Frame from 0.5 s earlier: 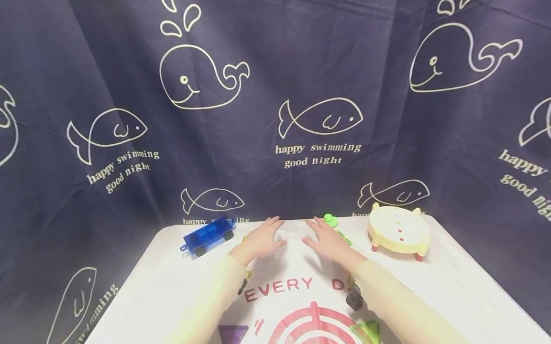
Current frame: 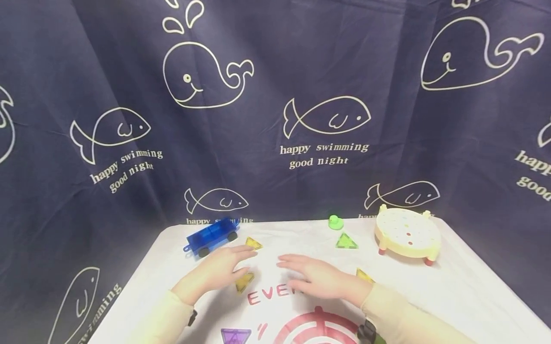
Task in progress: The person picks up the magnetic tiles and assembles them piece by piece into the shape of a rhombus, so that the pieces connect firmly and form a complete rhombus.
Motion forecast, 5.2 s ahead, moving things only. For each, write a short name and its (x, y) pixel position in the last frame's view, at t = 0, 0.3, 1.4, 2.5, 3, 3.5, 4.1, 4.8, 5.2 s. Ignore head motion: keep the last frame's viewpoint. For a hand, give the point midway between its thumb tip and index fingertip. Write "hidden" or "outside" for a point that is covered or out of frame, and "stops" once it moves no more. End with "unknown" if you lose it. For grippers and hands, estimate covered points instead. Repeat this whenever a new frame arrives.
purple triangular tile: (235, 336) (235, 336) (233, 335) (265, 318) (280, 300) (291, 289) (294, 284) stops
yellow triangular tile: (244, 282) (244, 282) (245, 280) (245, 280) (245, 280) (245, 280) (247, 278) (254, 274) (265, 271)
left hand: (258, 262) (243, 273) (248, 283) (246, 284) (246, 285) (244, 285) (248, 284) (252, 275) (262, 276)
right hand: (288, 274) (269, 309) outside (287, 332) (300, 322) (308, 314) (307, 306) (304, 283) (305, 284)

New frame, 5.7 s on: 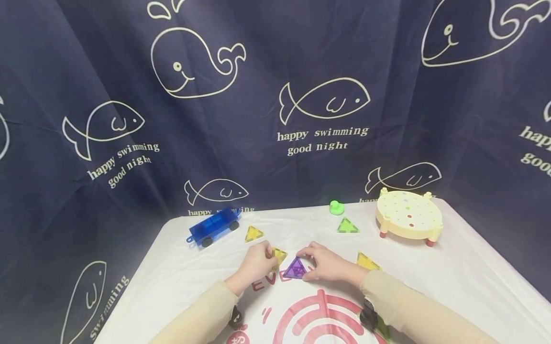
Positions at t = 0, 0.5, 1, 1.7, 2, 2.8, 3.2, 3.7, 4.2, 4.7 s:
yellow triangular tile: (279, 256) (286, 257) (289, 258) (287, 260) (286, 260) (287, 260) (286, 260) (287, 259) (289, 257) (293, 253)
yellow triangular tile: (253, 234) (253, 234) (253, 234) (253, 234) (253, 234) (256, 235) (256, 235) (255, 241) (256, 248) (257, 254)
left hand: (278, 261) (285, 262) (290, 264) (284, 267) (267, 253) (260, 240) (259, 243) (256, 251) (257, 259) (260, 266)

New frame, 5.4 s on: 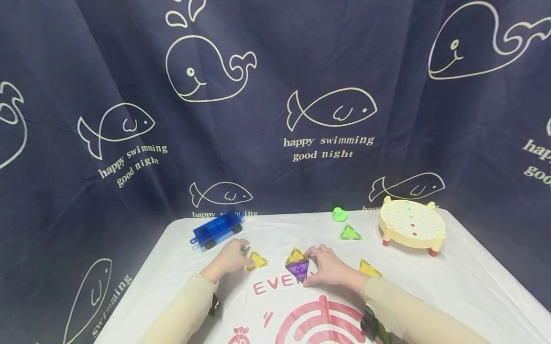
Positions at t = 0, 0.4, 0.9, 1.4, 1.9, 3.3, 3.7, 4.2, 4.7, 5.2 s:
yellow triangular tile: (257, 262) (258, 261) (257, 261) (263, 265) (274, 266) (286, 264) (289, 267) stops
left hand: (257, 256) (259, 260) (258, 260) (259, 265) (271, 267) (290, 267) (293, 265) (296, 263) stops

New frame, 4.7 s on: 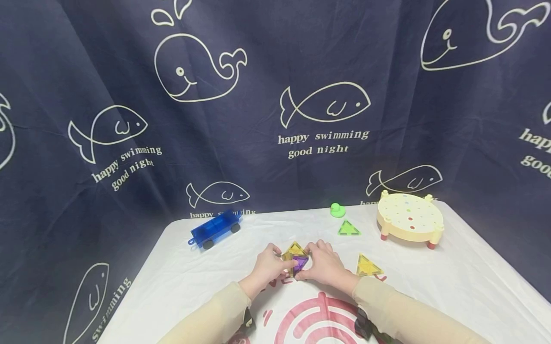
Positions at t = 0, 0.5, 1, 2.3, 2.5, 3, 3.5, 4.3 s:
purple triangular tile: (300, 263) (300, 264) (300, 265) (299, 264) (292, 264) (277, 266) stops
yellow triangular tile: (295, 249) (295, 249) (295, 253) (296, 254) (287, 254) (274, 255) stops
yellow triangular tile: (289, 265) (289, 265) (290, 264) (289, 259) (281, 260) (268, 261) stops
yellow triangular tile: (368, 267) (368, 267) (368, 267) (368, 267) (367, 266) (364, 266) (362, 265) (339, 265)
left hand: (294, 261) (295, 260) (295, 260) (300, 261) (294, 262) (279, 265) stops
right hand: (306, 269) (306, 269) (306, 269) (318, 255) (326, 255) (350, 267) (370, 282) (346, 281)

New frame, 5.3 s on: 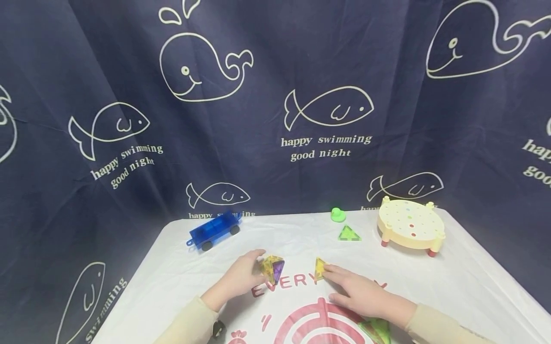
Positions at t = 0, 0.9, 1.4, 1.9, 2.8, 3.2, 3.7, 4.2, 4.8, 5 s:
green triangular tile: (378, 331) (378, 331) (376, 330) (376, 330) (376, 332) (377, 330) (376, 324) (376, 318) (374, 299) (366, 285)
left hand: (271, 266) (325, 289) (324, 287) (323, 301) (329, 300) stops
right hand: (330, 286) (370, 295) (378, 323) (378, 329) (381, 318) (382, 324) (382, 314) (381, 312) (378, 302) (374, 286)

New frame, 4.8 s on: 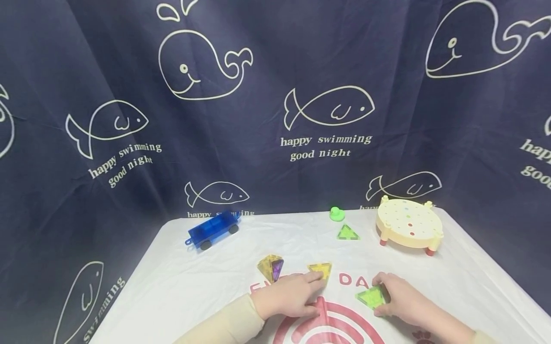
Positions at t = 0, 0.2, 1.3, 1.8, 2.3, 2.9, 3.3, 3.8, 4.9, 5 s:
green triangular tile: (373, 298) (366, 284) (333, 250) (318, 256) stops
green triangular tile: (347, 233) (347, 233) (347, 233) (347, 233) (347, 233) (345, 233) (345, 234) (351, 244) (357, 265) (358, 264)
right hand: (377, 301) (373, 285) (341, 251) (326, 256) (327, 260) (347, 241) (347, 242) (354, 255) (359, 272) (359, 266)

